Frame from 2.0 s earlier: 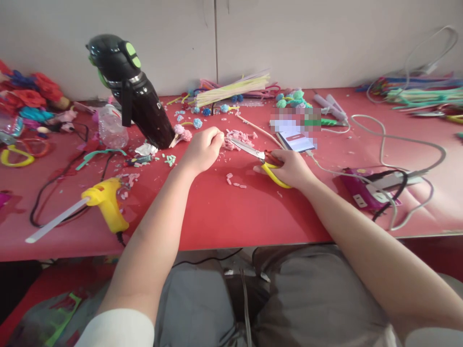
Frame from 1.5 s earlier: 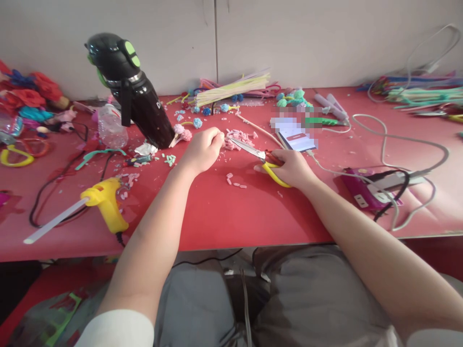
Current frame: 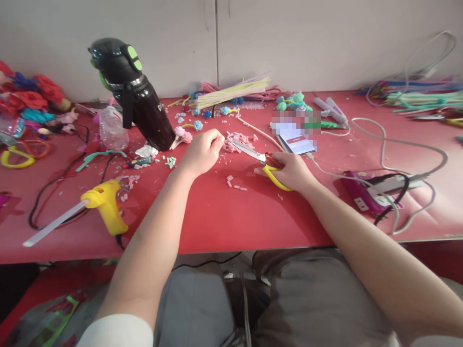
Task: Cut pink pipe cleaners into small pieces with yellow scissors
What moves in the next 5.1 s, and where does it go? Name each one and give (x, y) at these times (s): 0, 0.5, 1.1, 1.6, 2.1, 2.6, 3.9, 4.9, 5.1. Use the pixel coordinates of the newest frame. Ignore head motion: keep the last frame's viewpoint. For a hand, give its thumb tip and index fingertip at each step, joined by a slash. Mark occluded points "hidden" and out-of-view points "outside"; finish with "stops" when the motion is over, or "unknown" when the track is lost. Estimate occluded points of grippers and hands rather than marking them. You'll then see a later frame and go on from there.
left hand: (221, 138)/(217, 149) (221, 139)/(217, 148) (220, 139)/(217, 148) (220, 139)/(218, 148) (221, 141)/(221, 148) (220, 142)/(221, 147) (231, 150)/(232, 150) (222, 136)/(222, 139) (221, 134)/(221, 142)

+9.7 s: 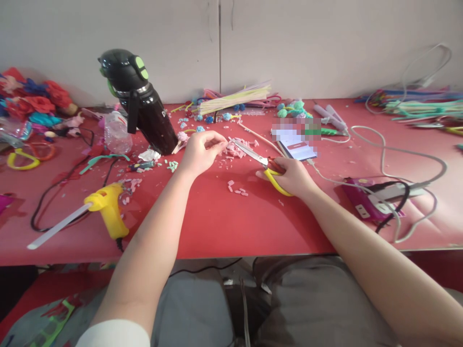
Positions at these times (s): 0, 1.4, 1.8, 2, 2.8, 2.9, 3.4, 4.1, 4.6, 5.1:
left hand: (227, 144)/(226, 147) (230, 142)/(226, 146) (231, 142)/(226, 148) (229, 145)/(225, 150) (227, 145)/(225, 150) (227, 145)/(225, 150) (225, 145)/(225, 151) (223, 145)/(222, 153) stops

